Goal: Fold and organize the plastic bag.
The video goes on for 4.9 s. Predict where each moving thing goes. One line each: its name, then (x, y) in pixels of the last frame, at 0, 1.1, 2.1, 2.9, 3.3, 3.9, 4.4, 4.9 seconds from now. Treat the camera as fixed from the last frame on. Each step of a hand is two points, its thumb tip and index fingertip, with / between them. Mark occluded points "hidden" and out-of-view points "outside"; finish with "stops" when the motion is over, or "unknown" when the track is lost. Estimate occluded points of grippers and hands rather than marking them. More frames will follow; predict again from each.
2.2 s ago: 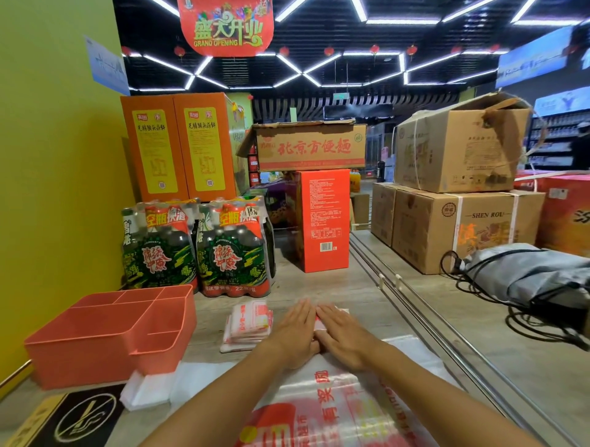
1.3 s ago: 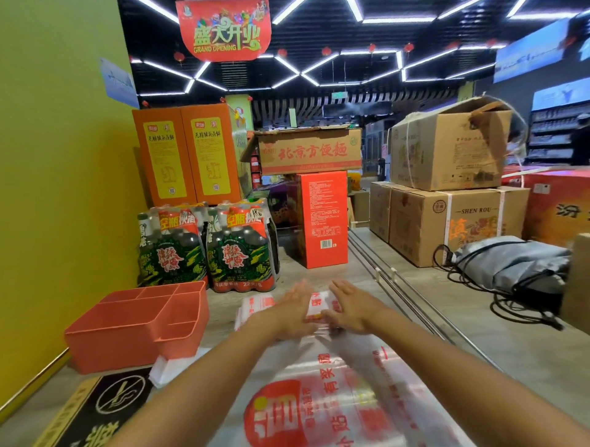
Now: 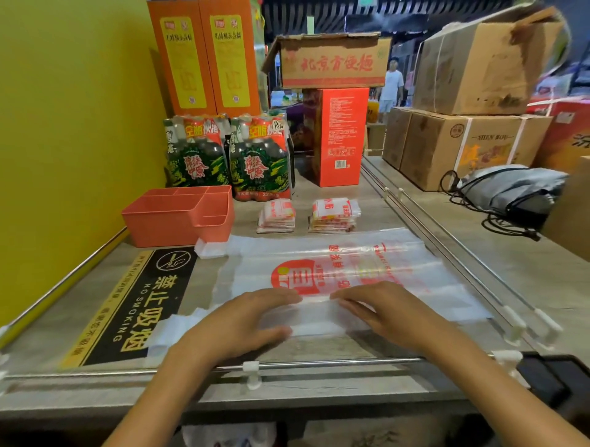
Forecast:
white plastic bag with red print: (321, 281) (314, 294) (311, 292) (314, 288) (317, 283) (315, 282) (316, 285) (308, 299)
left hand: (291, 328)/(301, 297) (210, 322)/(221, 313) (269, 328)/(282, 289) (244, 312)/(259, 296) (283, 263)/(289, 238) (283, 259)/(287, 245) (236, 266)/(248, 262) (291, 305)/(296, 267)
right hand: (343, 305)/(329, 301) (406, 308)/(393, 300) (343, 337)/(329, 304) (367, 302)/(354, 292) (354, 267)/(350, 243) (351, 272)/(343, 229) (371, 257)/(358, 252) (324, 306)/(314, 270)

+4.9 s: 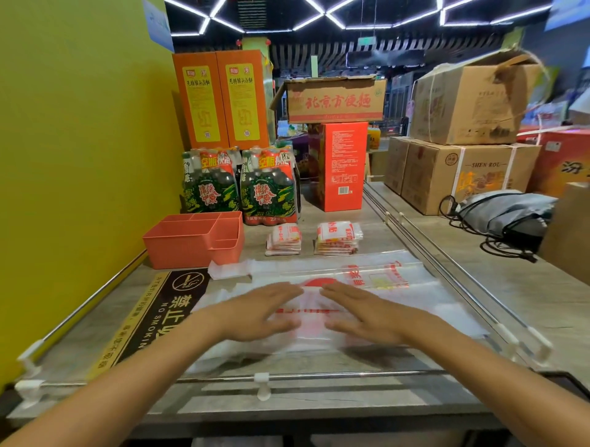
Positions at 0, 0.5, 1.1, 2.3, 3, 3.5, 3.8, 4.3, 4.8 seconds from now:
white plastic bag with red print: (313, 318) (335, 325) (328, 320) (325, 316) (326, 317) (321, 296) (323, 305) (316, 301) (317, 303)
left hand: (298, 322)/(302, 287) (312, 350)/(312, 307) (298, 330)/(308, 311) (275, 326)/(285, 319) (236, 319)/(248, 323) (223, 293)/(235, 277) (272, 304)/(285, 280) (304, 329)/(305, 296) (307, 331)/(304, 298)
right hand: (328, 323)/(319, 289) (402, 328)/(393, 300) (362, 322)/(346, 313) (397, 325)/(369, 307) (421, 315)/(405, 304) (409, 295)/(410, 260) (380, 290)/(365, 268) (314, 331)/(312, 299) (306, 330)/(306, 299)

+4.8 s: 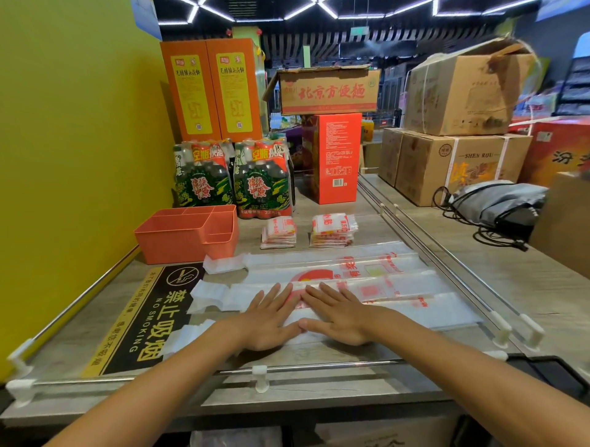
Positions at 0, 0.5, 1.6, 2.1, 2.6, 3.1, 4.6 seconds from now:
white plastic bag with red print: (313, 295) (329, 296) (312, 296) (308, 297) (299, 295) (296, 295) (311, 297)
left hand: (304, 323)/(301, 291) (302, 323)/(300, 293) (366, 309)/(367, 290) (264, 312)/(274, 294) (253, 308)/(264, 297) (247, 311)/(265, 294) (214, 304)/(223, 274)
right hand: (303, 322)/(302, 292) (368, 310)/(374, 285) (372, 307)/(388, 281) (372, 310)/(386, 282) (307, 305)/(306, 304) (305, 308)/(304, 299) (300, 306)/(290, 304)

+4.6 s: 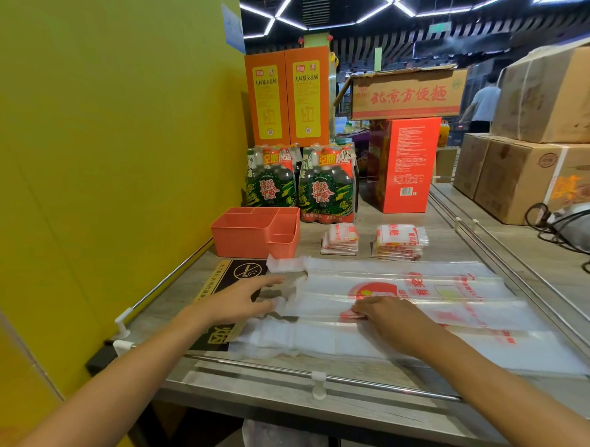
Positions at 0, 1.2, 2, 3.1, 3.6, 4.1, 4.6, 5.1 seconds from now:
white plastic bag with red print: (373, 310) (375, 312) (378, 310) (406, 310) (416, 312) (440, 313) (428, 313) (428, 312)
left hand: (277, 302)/(287, 275) (258, 318)/(270, 291) (288, 289)/(308, 274) (293, 296)/(289, 270) (316, 296)/(320, 294) (346, 294)/(348, 278) (323, 288)/(318, 272) (322, 299)/(315, 272)
right hand: (361, 317)/(350, 314) (358, 319)/(348, 314) (360, 316)/(346, 311) (359, 317)/(348, 309) (359, 317)/(349, 308) (382, 332)/(368, 304) (381, 336)/(371, 305) (365, 336)/(352, 310)

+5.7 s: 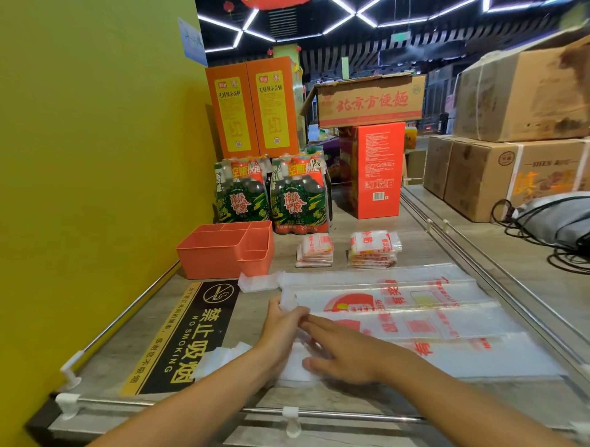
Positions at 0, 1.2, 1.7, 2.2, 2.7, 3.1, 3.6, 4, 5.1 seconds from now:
left hand: (310, 309)/(296, 299) (312, 331)/(315, 303) (311, 339)/(312, 310) (309, 345)/(307, 307) (313, 312)/(301, 305) (295, 315)/(308, 298) (293, 314)/(297, 283) (295, 322)/(292, 284) (317, 340)/(310, 310)
right hand: (303, 360)/(292, 316) (313, 340)/(311, 312) (331, 334)/(320, 317) (322, 355)/(322, 317) (322, 353)/(324, 308) (325, 351)/(324, 309) (321, 358)/(314, 322) (320, 358)/(312, 323) (323, 337)/(320, 313)

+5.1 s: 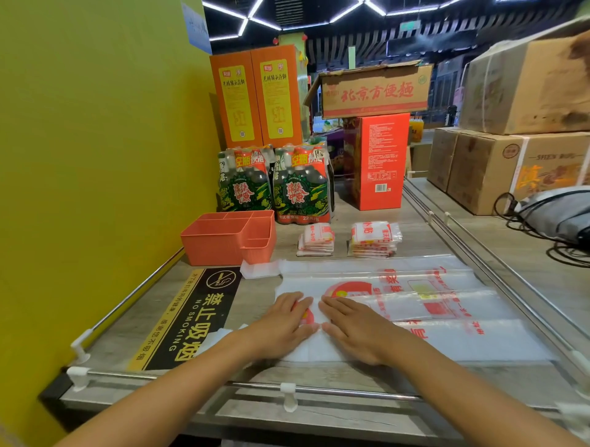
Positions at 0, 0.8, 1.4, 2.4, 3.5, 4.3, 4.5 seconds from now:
white plastic bag with red print: (396, 307) (396, 308) (379, 309) (354, 309) (342, 309) (330, 311) (330, 311)
left hand: (315, 324)/(310, 296) (319, 296)/(315, 295) (295, 286)/(302, 271) (312, 323)/(298, 284) (323, 297)/(335, 275) (330, 337)/(323, 295) (327, 333)/(325, 296)
right hand: (321, 321)/(319, 299) (328, 320)/(322, 295) (325, 334)/(319, 304) (322, 343)/(323, 301) (324, 341)/(321, 303) (324, 341)/(335, 300) (323, 341)/(334, 300)

